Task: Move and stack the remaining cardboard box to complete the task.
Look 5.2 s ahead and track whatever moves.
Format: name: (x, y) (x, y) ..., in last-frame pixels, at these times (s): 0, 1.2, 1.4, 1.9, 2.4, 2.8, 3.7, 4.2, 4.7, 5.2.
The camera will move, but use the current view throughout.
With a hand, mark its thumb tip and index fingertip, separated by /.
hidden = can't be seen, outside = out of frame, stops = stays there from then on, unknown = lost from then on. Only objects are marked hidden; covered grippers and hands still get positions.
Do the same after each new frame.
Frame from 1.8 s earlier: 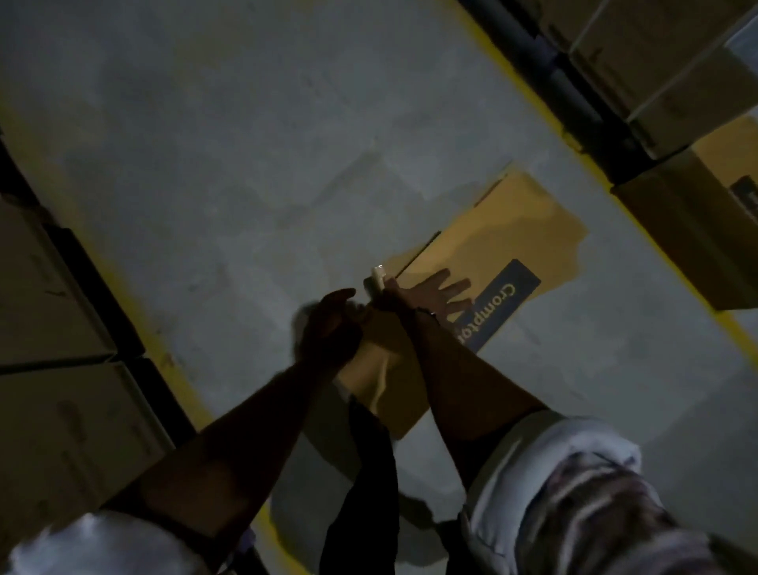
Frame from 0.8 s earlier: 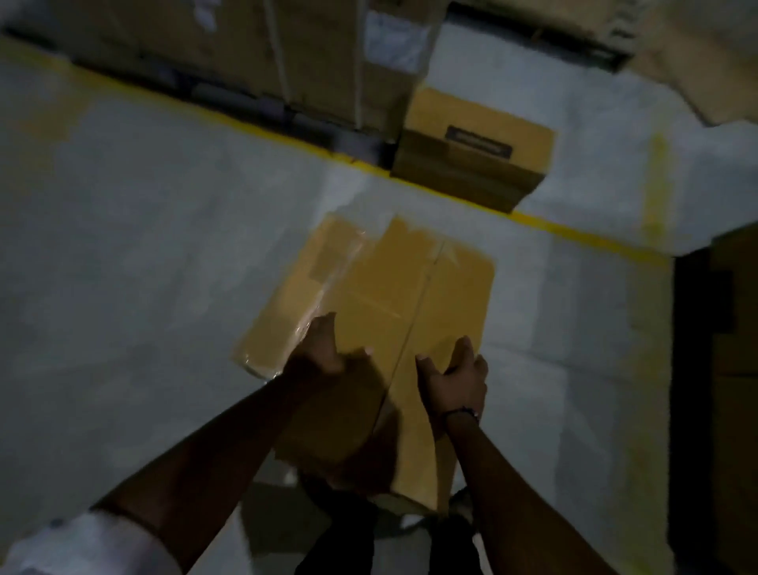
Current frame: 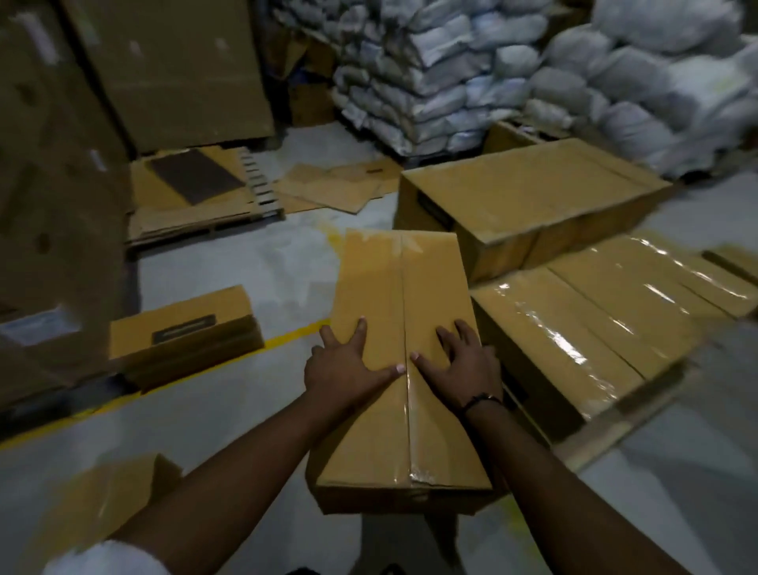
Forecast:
brown Crompton cardboard box: (403, 368) (596, 311) (597, 305) (616, 306) (622, 307) (636, 308) (654, 296) (647, 306) (650, 306) (640, 303)
left hand: (407, 365)/(361, 314) (613, 333)/(563, 296) (615, 331)/(566, 294) (639, 328)/(586, 299) (655, 351)/(601, 316) (689, 382)/(625, 339) (705, 375)/(638, 330) (691, 382)/(627, 338) (694, 383)/(628, 338) (674, 391)/(623, 337)
right hand: (414, 354)/(440, 328) (617, 304)/(619, 292) (616, 303)/(616, 289) (635, 307)/(624, 290) (651, 330)/(639, 306) (684, 359)/(669, 323) (705, 350)/(677, 305) (697, 354)/(668, 311) (706, 374)/(671, 328) (698, 372)/(663, 328)

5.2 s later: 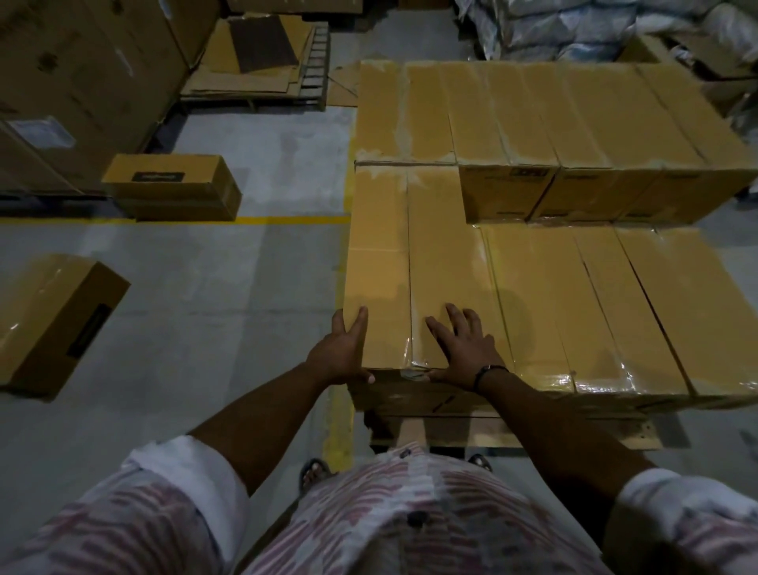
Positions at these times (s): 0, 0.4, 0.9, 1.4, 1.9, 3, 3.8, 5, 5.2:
brown Crompton cardboard box: (410, 273) (411, 271) (409, 271) (397, 264) (385, 264) (403, 257) (403, 244) (400, 248) (403, 256)
left hand: (375, 382)/(361, 302) (382, 374)/(356, 298) (390, 356)/(346, 299) (313, 322)/(317, 338) (321, 316)/(336, 334) (324, 215)/(330, 227) (353, 214)/(355, 221) (338, 245)/(348, 257) (333, 281)/(341, 307)
right hand: (427, 378)/(430, 315) (423, 379)/(443, 306) (413, 365)/(438, 307) (359, 339)/(384, 299) (345, 330)/(372, 296) (376, 235)/(393, 209) (341, 179)/(361, 156) (331, 238)/(349, 210) (342, 293)/(352, 261)

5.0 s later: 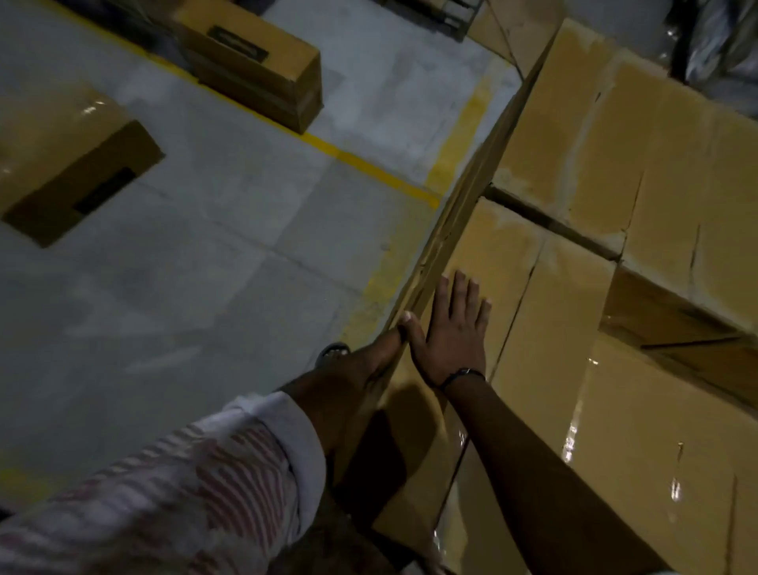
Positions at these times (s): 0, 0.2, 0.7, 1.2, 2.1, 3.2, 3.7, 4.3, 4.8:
brown Crompton cardboard box: (491, 373) (479, 346) (482, 338) (491, 331) (487, 324) (491, 321) (450, 303) stops
left hand: (411, 315)/(413, 323) (381, 371)/(375, 384) (363, 458)/(366, 464) (361, 536)/(392, 461) (339, 502)/(373, 463) (284, 475)/(288, 424) (51, 420)/(51, 390) outside outside
right hand: (408, 312)/(450, 277) (387, 415)/(420, 364) (387, 556)/(415, 473) (409, 557)/(420, 488) outside/(497, 509) (348, 477)/(376, 418) (159, 378)/(178, 329) outside outside

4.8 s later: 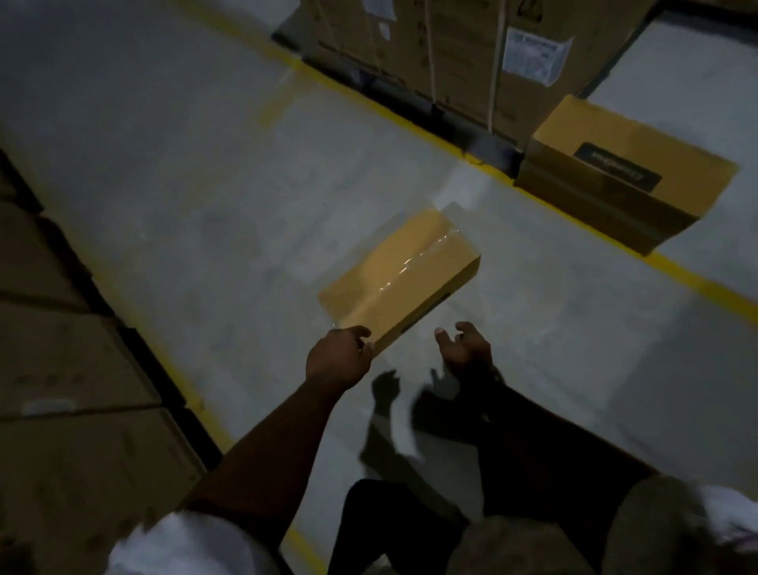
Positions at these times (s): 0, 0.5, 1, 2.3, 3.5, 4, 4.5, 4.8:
brown cardboard box with shiny tape: (400, 279) (400, 279) (394, 306) hidden hidden hidden hidden hidden
left hand: (374, 341)/(370, 333) (365, 265)/(361, 261) (377, 273)/(365, 262) unknown
right hand: (438, 327)/(456, 326) (406, 298)/(426, 302) (411, 294)/(434, 311) unknown

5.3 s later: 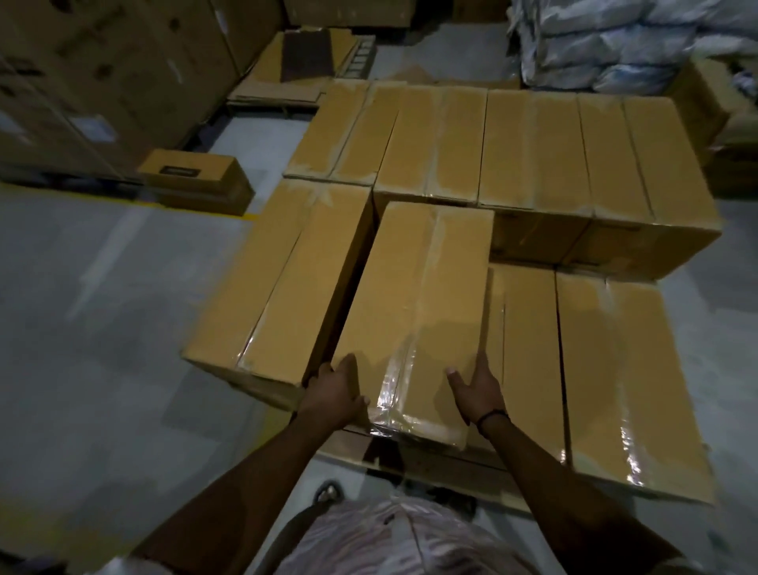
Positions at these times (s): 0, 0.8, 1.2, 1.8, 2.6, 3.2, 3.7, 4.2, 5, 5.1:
brown cardboard box with shiny tape: (415, 320) (422, 307) (415, 306) (420, 304) (406, 311) (415, 322) (418, 309) (418, 306) (420, 286) (420, 286)
left hand: (369, 400)/(349, 355) (313, 405)/(327, 343) (307, 402)/(325, 344) (312, 400)/(325, 345) (367, 310)/(345, 256) (359, 311)/(347, 256) (356, 309)/(344, 258) (341, 342)/(341, 284) (315, 337)/(303, 296) (297, 333)/(281, 295)
right hand: (449, 368)/(482, 349) (441, 389)/(453, 398) (460, 444)/(456, 444) (455, 379)/(446, 395) (497, 291)/(491, 309) (447, 268)/(467, 279) (359, 344)/(387, 315) (351, 356)/(380, 325) (336, 328)/(363, 296) (319, 308)/(344, 276)

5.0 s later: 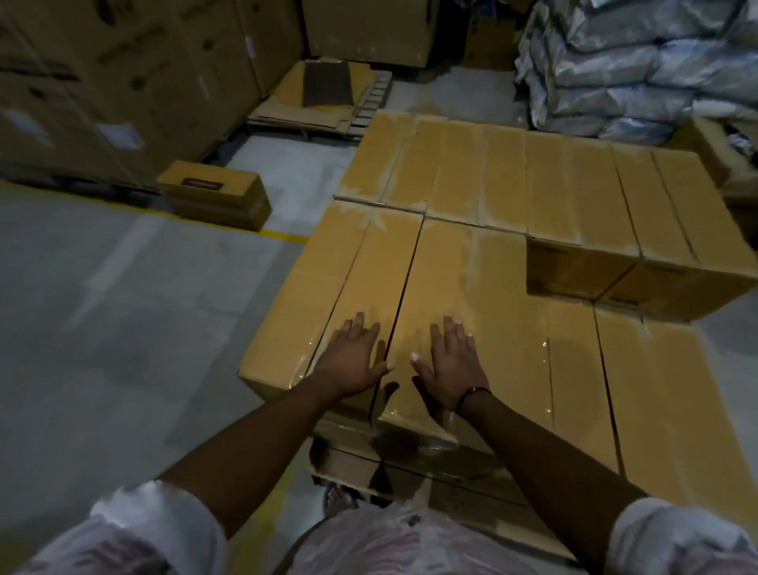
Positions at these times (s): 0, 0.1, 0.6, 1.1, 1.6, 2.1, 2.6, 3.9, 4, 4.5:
brown Crompton cardboard box: (214, 194) (214, 194) (214, 194) (214, 194) (214, 194) (214, 194) (214, 194) (190, 203) (191, 209) (201, 220)
left hand: (392, 361)/(375, 317) (377, 356)/(355, 316) (219, 358)/(177, 330) (86, 309)/(64, 287) (91, 229)/(78, 211) (85, 165)/(75, 157) (122, 133)/(121, 132) (194, 176)/(181, 184) (190, 179)/(180, 190) (174, 203)/(164, 204)
right hand: (414, 352)/(436, 321) (401, 332)/(420, 299) (235, 331)/(244, 300) (131, 266)/(150, 241) (120, 210)/(138, 194) (117, 153)/(134, 144) (147, 126)/(167, 121) (216, 180)/(220, 182) (216, 183)/(222, 188) (212, 194)/(219, 193)

